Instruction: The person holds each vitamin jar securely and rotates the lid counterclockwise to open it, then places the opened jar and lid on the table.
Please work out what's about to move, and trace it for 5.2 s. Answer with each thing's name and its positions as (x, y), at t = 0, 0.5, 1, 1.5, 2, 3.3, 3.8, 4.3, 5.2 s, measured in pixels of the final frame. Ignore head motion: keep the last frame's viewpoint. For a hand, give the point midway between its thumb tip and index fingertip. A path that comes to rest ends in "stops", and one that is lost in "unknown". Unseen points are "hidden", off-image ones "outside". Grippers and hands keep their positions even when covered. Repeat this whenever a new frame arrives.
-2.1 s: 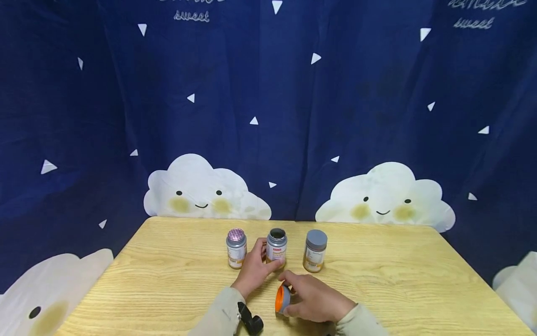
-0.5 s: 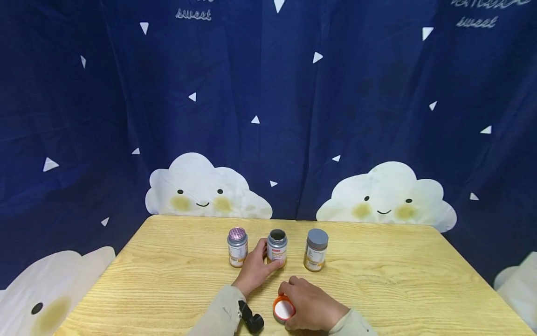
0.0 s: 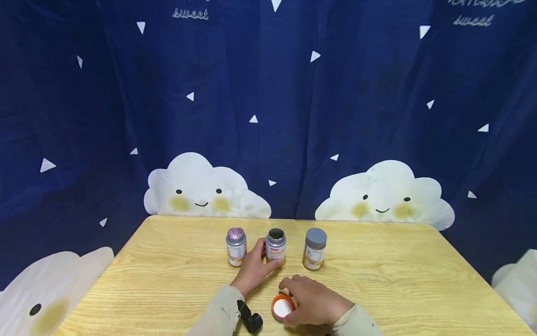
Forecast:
left hand: (280, 249) (279, 248) (274, 250) (267, 267) (280, 281) (315, 251) (316, 250) (317, 253) (317, 258)
right hand: (284, 306) (296, 284) (300, 281) (300, 278) (300, 279) (315, 264) stops

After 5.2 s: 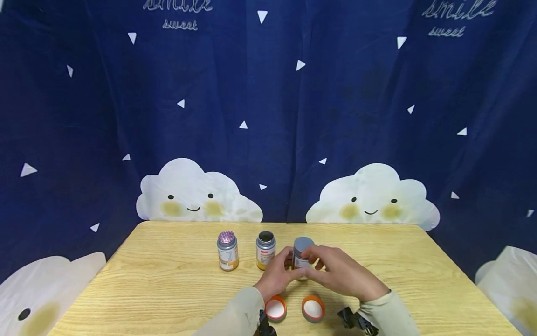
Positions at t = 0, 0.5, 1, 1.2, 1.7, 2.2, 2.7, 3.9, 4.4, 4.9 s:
gray vitamin jar with white and orange label: (302, 261) (293, 269) (281, 273) (273, 275) (257, 276) (252, 283) (253, 289) stops
gray screw-on jar lid: (304, 245) (295, 251) (283, 257) (275, 258) (260, 255) (259, 264) (266, 275) (270, 278) stops
left hand: (306, 259) (297, 263) (285, 268) (277, 267) (261, 269) (256, 277) (258, 285) stops
right hand: (302, 265) (302, 267) (298, 268) (297, 269) (294, 271) (286, 276) (272, 277) stops

